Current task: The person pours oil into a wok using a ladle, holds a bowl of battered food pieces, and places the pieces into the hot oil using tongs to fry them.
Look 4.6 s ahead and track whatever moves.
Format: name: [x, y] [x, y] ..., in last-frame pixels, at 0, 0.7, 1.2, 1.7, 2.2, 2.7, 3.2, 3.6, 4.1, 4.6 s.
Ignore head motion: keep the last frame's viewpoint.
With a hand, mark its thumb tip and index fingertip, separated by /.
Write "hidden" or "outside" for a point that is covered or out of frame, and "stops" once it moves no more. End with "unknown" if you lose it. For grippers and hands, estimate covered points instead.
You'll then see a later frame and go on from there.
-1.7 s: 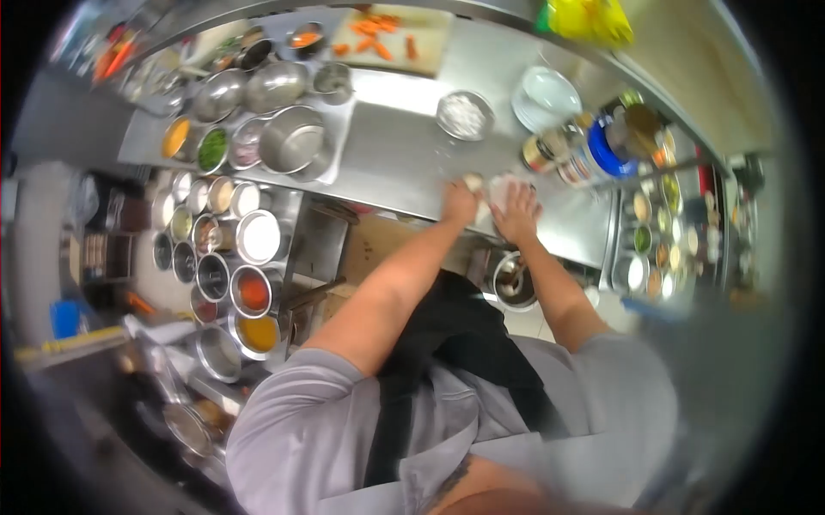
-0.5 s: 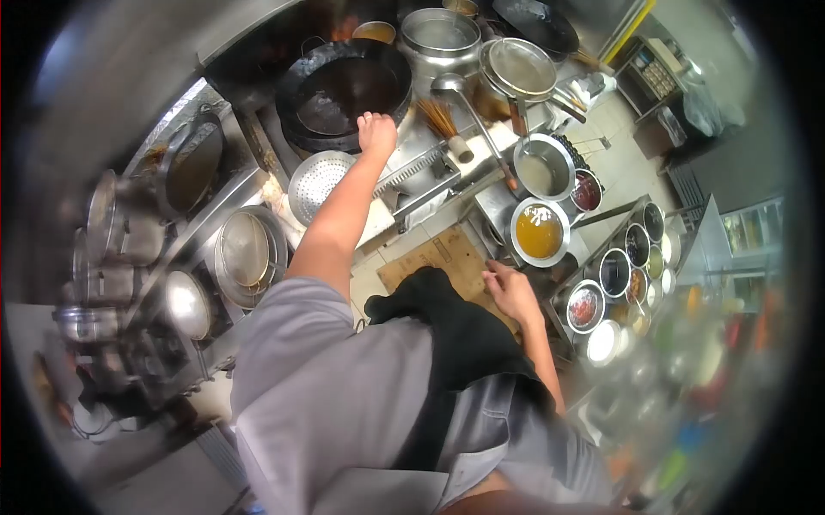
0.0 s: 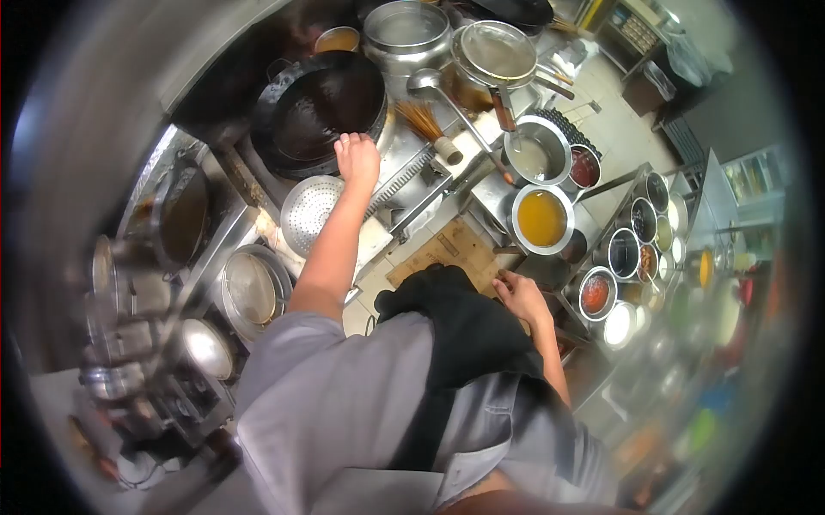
left hand: [367, 142]/[364, 141] [469, 203]/[466, 194] [411, 301]/[405, 307] [489, 306]/[480, 309] [475, 317]/[464, 315] [524, 412]/[513, 408] [505, 376]/[494, 372] [488, 361]/[474, 346] [507, 359]/[490, 347] [507, 379]/[497, 368]
right hand: [497, 282]/[503, 275] [508, 310]/[510, 311] [528, 389]/[524, 398] [581, 405]/[565, 410] stops

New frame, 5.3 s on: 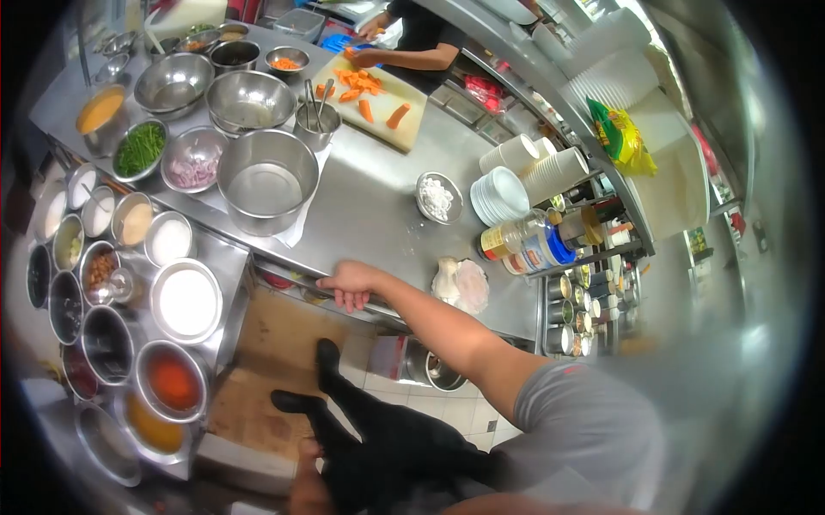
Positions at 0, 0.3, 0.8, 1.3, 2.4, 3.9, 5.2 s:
small steel bowl of battered food: [438, 198] [438, 198] [438, 199] [359, 199] stops
metal tongs: [311, 103] hidden hidden hidden hidden [358, 90] [395, 155]
left hand: [311, 438]/[317, 442] [295, 426]/[298, 440] [245, 435]/[253, 452] [313, 305]/[319, 318] [338, 307]/[330, 289] [263, 448]/[267, 444] [328, 246]/[328, 254]
right hand: [319, 283]/[342, 303] [319, 283]/[339, 305] [441, 214]/[427, 217] [394, 244]/[388, 259] [360, 136]/[370, 147] [365, 114]/[369, 106] [396, 174]/[395, 183]

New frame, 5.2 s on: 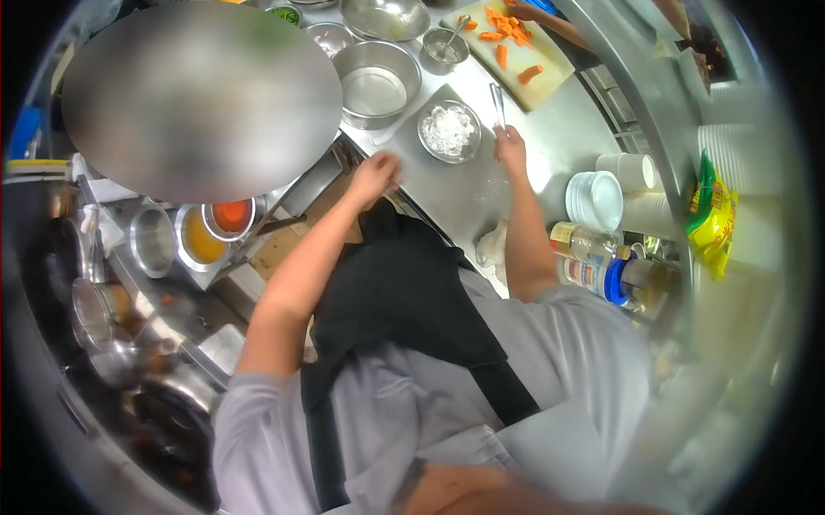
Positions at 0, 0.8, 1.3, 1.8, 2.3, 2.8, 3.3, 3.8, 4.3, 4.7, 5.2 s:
small steel bowl of battered food: [450, 130] [312, 224] [226, 401] [250, 431] [237, 415] [238, 411] [242, 413] [242, 438] [238, 430] stops
metal tongs: [498, 107] [343, 174] [198, 353] [218, 415] [192, 408] [192, 410] [203, 415] [206, 423] [207, 416] [208, 419] [213, 397]
left hand: [399, 158]/[398, 165] [294, 249]/[296, 244] [245, 412]/[249, 409] [270, 430]/[269, 427] [256, 417]/[257, 414] [256, 412]/[254, 409] [260, 415]/[262, 412] [251, 438]/[257, 433] [287, 431]/[292, 432] [288, 435]/[289, 433] [275, 431]/[279, 442]
right hand: [496, 125]/[494, 132] [373, 190]/[365, 187] [205, 350]/[208, 339] [216, 412]/[212, 402] [186, 401]/[185, 395] [185, 404]/[184, 397] [197, 413]/[195, 405] [200, 420]/[199, 412] [203, 414]/[202, 405] [203, 416]/[201, 407] [207, 391]/[205, 385]

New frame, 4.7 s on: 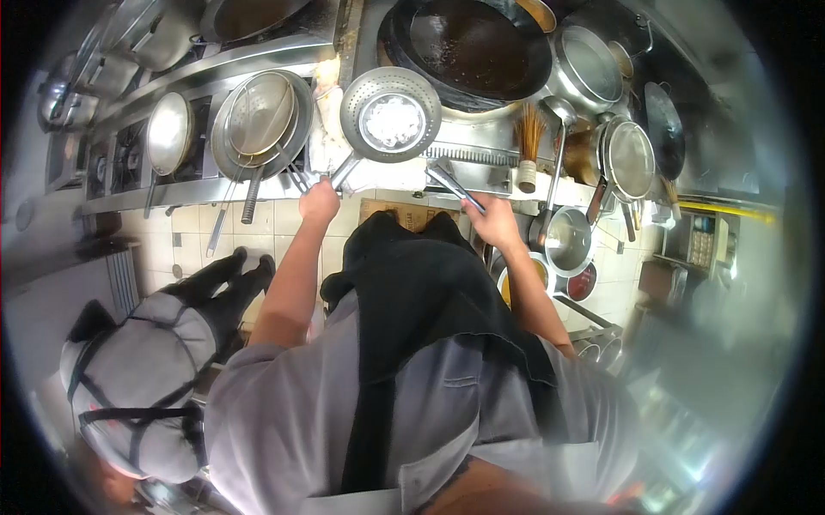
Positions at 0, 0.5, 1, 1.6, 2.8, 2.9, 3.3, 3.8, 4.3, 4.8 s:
metal tongs: [455, 187] [456, 205] [469, 231] [489, 234] [497, 252] [497, 250] [501, 250] [504, 243] [506, 240] [501, 236]
left hand: [329, 192]/[327, 186] [348, 192]/[331, 173] [403, 206]/[398, 202] [354, 187]/[345, 168] [334, 239]/[335, 246] [336, 241]/[334, 248] [376, 227]/[358, 225] [499, 112]/[498, 107] [496, 112]/[494, 110] [391, 227]/[377, 237]
right hand: [466, 202]/[470, 199] [469, 222]/[473, 218] [480, 244]/[481, 243] [496, 246]/[496, 248] [499, 260]/[499, 264] [500, 260]/[501, 264] [504, 257]/[504, 262] [507, 254]/[508, 256] [512, 251]/[512, 251] [509, 242]/[511, 245]

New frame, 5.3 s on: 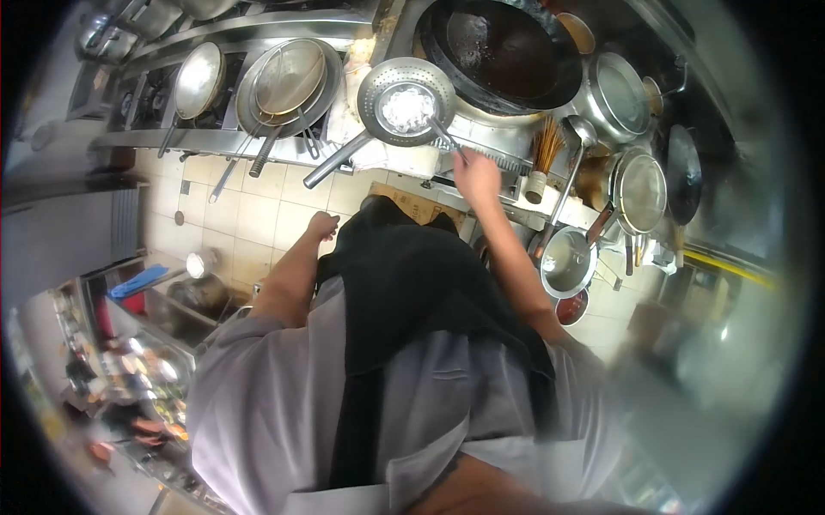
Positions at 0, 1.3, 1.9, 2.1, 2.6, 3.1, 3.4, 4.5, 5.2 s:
metal tongs: [446, 136] [430, 112] [425, 112] [429, 107] [406, 99] [418, 104] [419, 108] [436, 128] [425, 114]
left hand: [336, 218]/[334, 230] [320, 226]/[322, 236] [324, 224]/[325, 234] unknown
right hand: [457, 156]/[462, 162] [438, 122]/[445, 127] [435, 125]/[441, 128] [437, 119]/[446, 123] [419, 109]/[422, 110] [428, 117]/[434, 120] [430, 118]/[435, 121] [447, 134]/[451, 136] [438, 122]/[444, 125]

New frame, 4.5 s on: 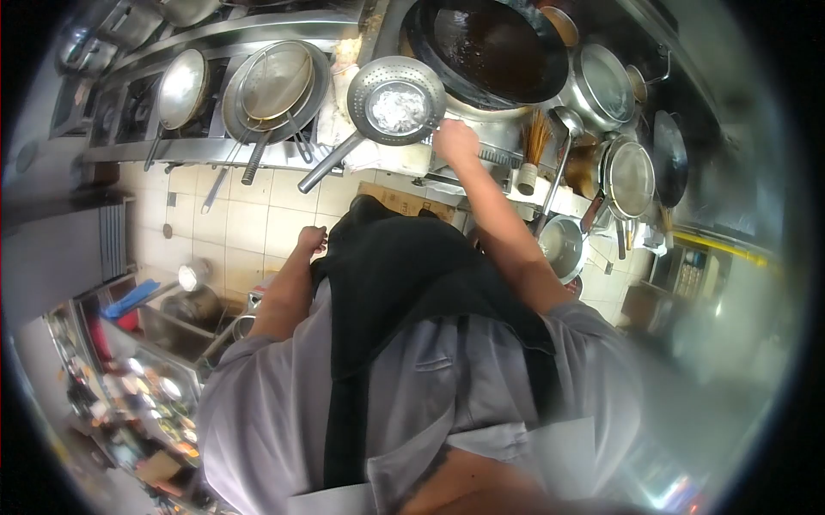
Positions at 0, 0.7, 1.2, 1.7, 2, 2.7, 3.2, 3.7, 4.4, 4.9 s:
metal tongs: [429, 126] [419, 113] [418, 108] [422, 118] [419, 111] [427, 111] [444, 108] [422, 121] [416, 141] [401, 149]
left hand: [325, 227]/[326, 237] [326, 228]/[327, 238] [325, 229]/[327, 239] [324, 231]/[326, 241] [326, 228]/[328, 238] [377, 147]/[379, 151] [380, 126]/[382, 134] [429, 134]/[443, 153] [424, 140]/[428, 155] [409, 152]/[415, 166]
right hand: [440, 132]/[445, 133] [432, 120]/[437, 122] [433, 115]/[431, 116] [435, 120]/[436, 118] [434, 115]/[434, 115] [436, 121]/[443, 125] [452, 124]/[458, 131] [425, 152]/[429, 140] [586, 221]/[590, 226] [617, 234]/[625, 238]

